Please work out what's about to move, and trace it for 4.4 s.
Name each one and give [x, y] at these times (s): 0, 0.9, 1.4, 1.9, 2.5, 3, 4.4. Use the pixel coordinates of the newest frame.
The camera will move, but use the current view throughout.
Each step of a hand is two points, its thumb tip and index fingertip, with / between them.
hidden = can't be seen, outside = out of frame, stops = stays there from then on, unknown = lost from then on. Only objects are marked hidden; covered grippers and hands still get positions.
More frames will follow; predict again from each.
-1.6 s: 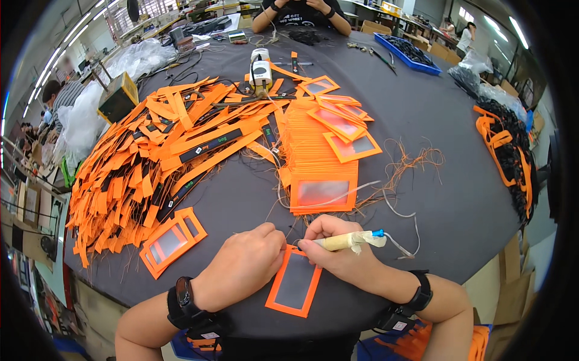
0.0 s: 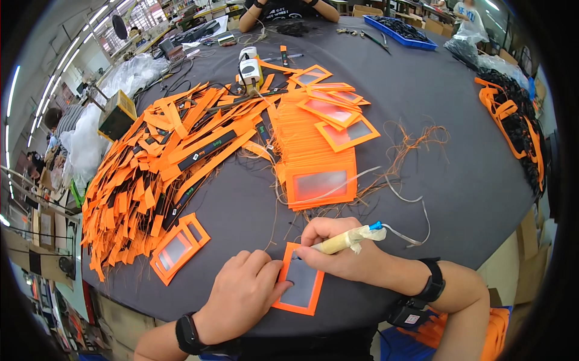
tape-wrapped heat pen with blue ends: [344, 241] [347, 242] [347, 240] [349, 232] [346, 236] [360, 222] [366, 251]
orange card holder with clear window: [299, 279] [302, 278] [301, 278] [300, 278] [300, 278] [301, 276] [310, 247]
left hand: [286, 285]/[281, 267] [289, 286]/[284, 266] [289, 285]/[284, 266] [290, 261]/[280, 255] [270, 273]/[273, 257] [258, 301]/[264, 289] [281, 251]/[287, 239]
right hand: [301, 252]/[312, 249] [302, 255]/[312, 251] [304, 251]/[314, 249] [307, 242]/[316, 244] [303, 248]/[313, 247] [313, 231]/[322, 235] [320, 255]/[325, 232]

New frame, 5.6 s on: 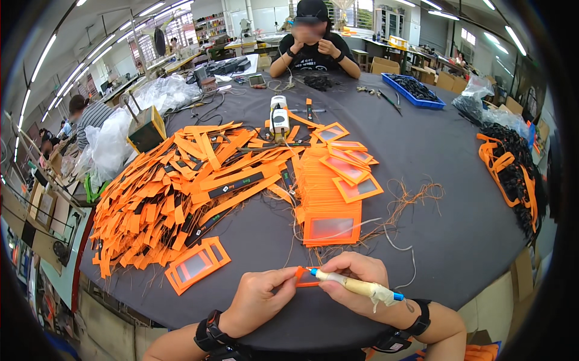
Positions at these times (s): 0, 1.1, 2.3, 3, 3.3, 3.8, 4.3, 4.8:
tape-wrapped heat pen with blue ends: [356, 285] [353, 278] [355, 278] [382, 249] [389, 239] [368, 255] [354, 273] [352, 277]
orange card holder with clear window: [315, 276] [317, 280] [317, 280] [286, 282] stops
left hand: [294, 281]/[299, 269] [294, 282]/[304, 273] [294, 282]/[304, 273] [257, 280]/[261, 269] [297, 299]/[303, 286] [299, 291]/[300, 289] stops
right hand: [321, 287]/[325, 270] [319, 282]/[322, 265] [323, 278]/[325, 265] [360, 236]/[355, 234] [365, 228]/[359, 237] [338, 261]/[341, 270] [319, 286]/[328, 284] [318, 289]/[327, 286]

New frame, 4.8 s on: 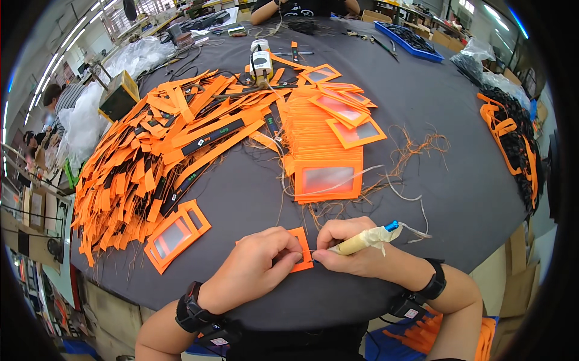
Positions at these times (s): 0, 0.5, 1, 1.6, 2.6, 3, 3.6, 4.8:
tape-wrapped heat pen with blue ends: [356, 242] [358, 242] [364, 228] [404, 192] [476, 163] [476, 165] [402, 206] [412, 203]
orange card holder with clear window: [276, 253] [276, 253] [274, 250] [275, 249] [169, 235] stops
orange card holder with clear window: [327, 180] [327, 180] [327, 180] [327, 180] [326, 181] [325, 179] [321, 200] [304, 221]
left hand: [297, 258]/[293, 255] [298, 257]/[294, 255] [282, 242]/[284, 242] [270, 278]/[260, 235] [299, 186]/[300, 166] [298, 183]/[291, 166] [296, 216]/[291, 214] [288, 223]/[300, 217]
right hand: [316, 257]/[327, 252] [317, 259]/[325, 253] [324, 241]/[331, 242] [379, 183]/[376, 196] [472, 140]/[462, 158] [468, 141]/[459, 156] [368, 190]/[367, 173] [393, 192]/[367, 186]

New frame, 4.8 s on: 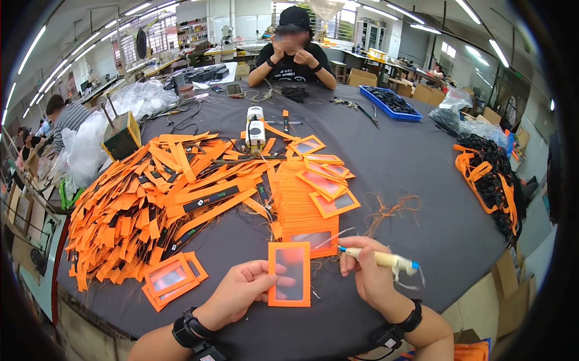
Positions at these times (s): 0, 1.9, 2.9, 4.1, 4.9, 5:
tape-wrapped heat pen with blue ends: [378, 258] [366, 248] [347, 272] stops
orange card holder with clear window: [289, 274] [296, 281] [298, 287] stops
left hand: [276, 275]/[286, 271] [282, 283]/[291, 279] [288, 286]/[299, 281] stops
right hand: [361, 251]/[342, 246] [354, 238]/[346, 246] [320, 274]/[319, 267] [322, 274]/[321, 266] stops

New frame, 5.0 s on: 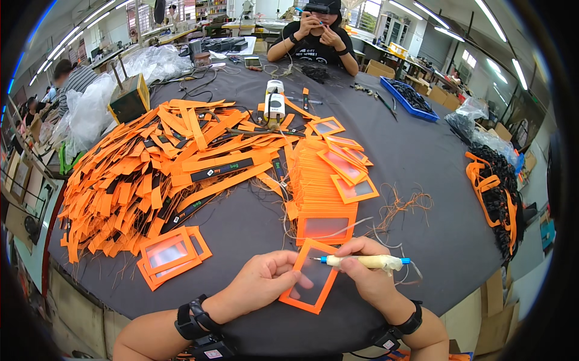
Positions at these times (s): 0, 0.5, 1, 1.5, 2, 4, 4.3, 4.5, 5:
tape-wrapped heat pen with blue ends: [365, 262] [362, 269] stops
left hand: [301, 272]/[311, 267] [297, 267]/[302, 270] [299, 271]/[299, 272] [297, 261]/[298, 274] [299, 271]/[303, 272] unknown
right hand: [340, 260]/[338, 255] [339, 270]/[337, 263] [338, 271]/[337, 262] [340, 271]/[337, 264] [338, 275]/[335, 266] stops

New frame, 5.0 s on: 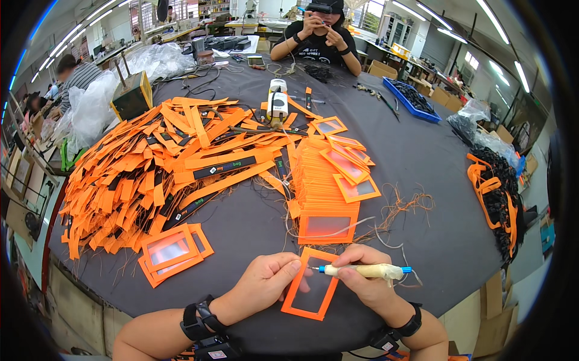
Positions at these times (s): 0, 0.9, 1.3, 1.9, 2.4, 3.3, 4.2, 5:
tape-wrapped heat pen with blue ends: [364, 271] [364, 270] [370, 266] [402, 248] [379, 258] [344, 284] [344, 286] [377, 254]
orange card holder with clear window: [311, 283] [311, 283] [313, 282] [294, 267] [265, 283] [265, 285] [264, 286] [260, 286]
right hand: [336, 272]/[335, 265] [335, 272]/[335, 264] [346, 266]/[343, 260] [394, 238]/[383, 230] [349, 254]/[349, 260] [307, 293]/[314, 289] [307, 294]/[314, 288] [360, 246]/[359, 254]

